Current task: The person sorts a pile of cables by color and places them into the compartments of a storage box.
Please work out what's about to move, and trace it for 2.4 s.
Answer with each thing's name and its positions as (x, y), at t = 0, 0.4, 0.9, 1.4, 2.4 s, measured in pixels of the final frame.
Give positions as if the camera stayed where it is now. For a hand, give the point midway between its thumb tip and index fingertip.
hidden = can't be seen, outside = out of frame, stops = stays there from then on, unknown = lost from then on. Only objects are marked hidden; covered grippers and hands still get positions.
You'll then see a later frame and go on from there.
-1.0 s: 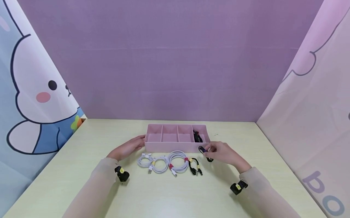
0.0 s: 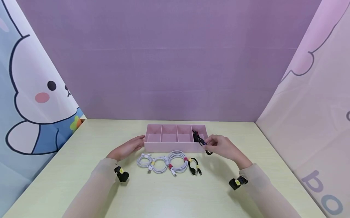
black cable with purple tie: (206, 147) (206, 144) (205, 141) (204, 137) (205, 132)
right hand: (203, 146) (203, 144) (203, 140) (203, 137) (204, 131)

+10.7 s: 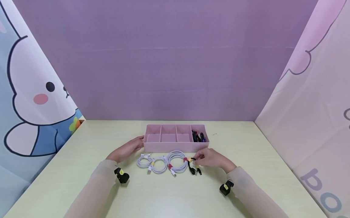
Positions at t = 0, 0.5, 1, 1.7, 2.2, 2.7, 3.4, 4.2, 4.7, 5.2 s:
black cable with yellow ties: (194, 166) (194, 166) (194, 166) (195, 164) (195, 163) (195, 160) (196, 156) (197, 152) (198, 148) (200, 145)
right hand: (192, 163) (194, 163) (194, 163) (194, 160) (194, 159) (195, 156) (196, 152) (198, 147) (199, 144) (200, 141)

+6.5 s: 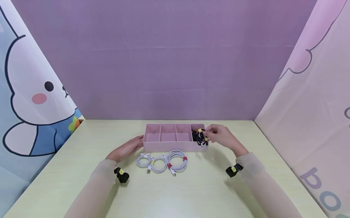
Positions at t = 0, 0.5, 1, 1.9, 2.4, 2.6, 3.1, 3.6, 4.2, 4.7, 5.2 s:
right hand: (203, 134) (203, 131) (203, 129) (203, 126) (204, 127) (203, 128) (203, 128) (201, 130) (199, 133) (197, 137) (196, 142)

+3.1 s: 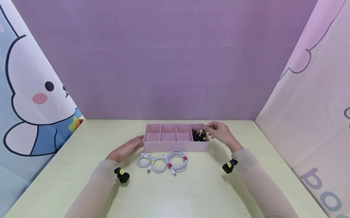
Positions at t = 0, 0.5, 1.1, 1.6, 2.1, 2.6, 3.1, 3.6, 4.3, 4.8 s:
right hand: (204, 128) (202, 130) (200, 133) (198, 137) (197, 142) (195, 146) (193, 150) (191, 152) (188, 155) (186, 158)

